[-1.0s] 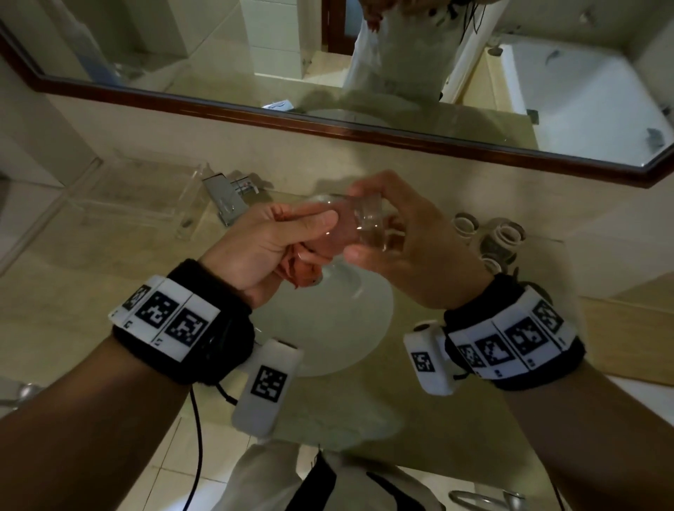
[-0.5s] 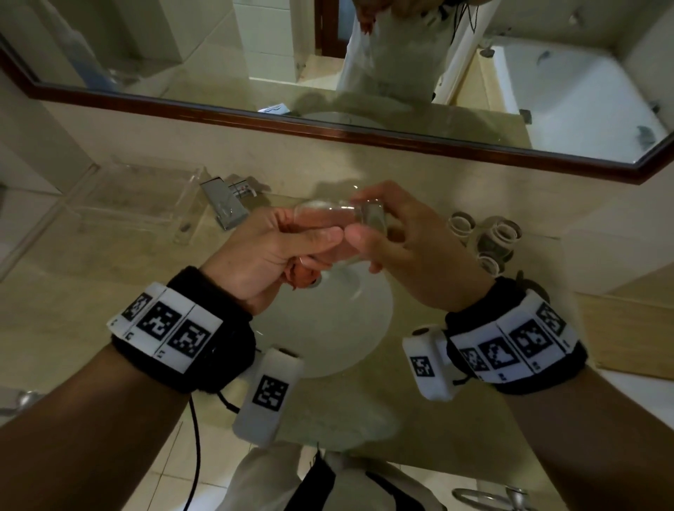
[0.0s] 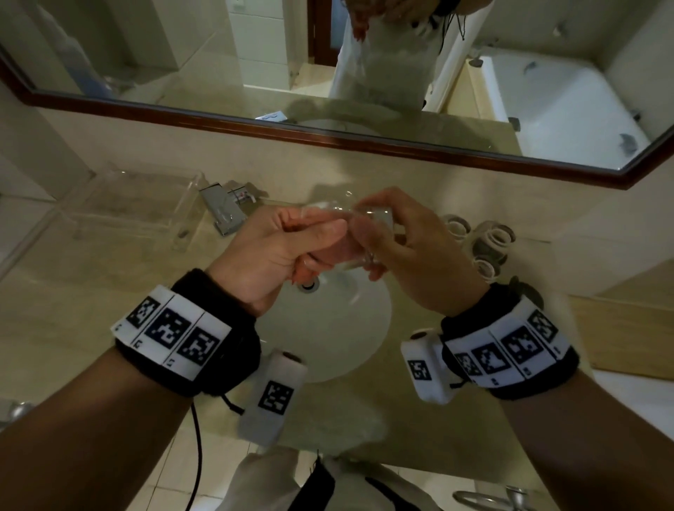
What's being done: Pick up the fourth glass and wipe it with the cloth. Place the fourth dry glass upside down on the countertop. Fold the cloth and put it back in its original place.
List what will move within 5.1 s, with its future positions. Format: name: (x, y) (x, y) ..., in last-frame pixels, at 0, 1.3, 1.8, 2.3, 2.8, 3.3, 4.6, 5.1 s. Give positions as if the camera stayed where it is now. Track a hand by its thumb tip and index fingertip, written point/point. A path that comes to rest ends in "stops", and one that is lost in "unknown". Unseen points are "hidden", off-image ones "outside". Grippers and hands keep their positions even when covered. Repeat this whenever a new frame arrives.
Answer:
clear drinking glass: (352, 232) (318, 212) (459, 243) (588, 275) (544, 288) (529, 288) stops
orange-red cloth: (319, 254) (286, 221) (419, 238) (519, 278) (512, 276) (500, 272) (367, 219) (168, 234)
left hand: (343, 228)/(350, 229) (300, 201)/(318, 208) (442, 248)/(455, 237) (521, 273)/(538, 265) (520, 263)/(512, 262) (502, 261)/(502, 260) (334, 234)/(357, 204) (162, 230)/(160, 194)
right hand: (349, 220)/(357, 214) (306, 230)/(334, 189) (456, 238)/(469, 235) (587, 283)/(614, 263) (539, 292)/(560, 267) (525, 286)/(541, 265) (393, 180)/(397, 186) (172, 225)/(167, 200)

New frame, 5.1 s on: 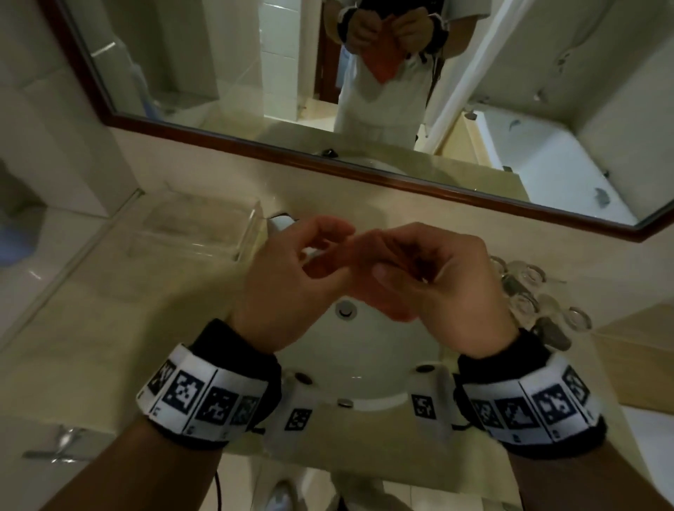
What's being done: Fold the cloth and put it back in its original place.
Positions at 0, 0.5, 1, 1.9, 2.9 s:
orange-red cloth: (369, 272) (299, 231) (222, 216) (210, 198) (221, 223)
left hand: (362, 268)/(359, 236) (288, 204)/(285, 197) (200, 206)/(205, 201) (196, 202)/(197, 194) (210, 234)/(219, 219)
right hand: (376, 265)/(373, 244) (329, 232)/(328, 222) (249, 204)/(253, 209) (228, 205)/(226, 199) (211, 252)/(224, 243)

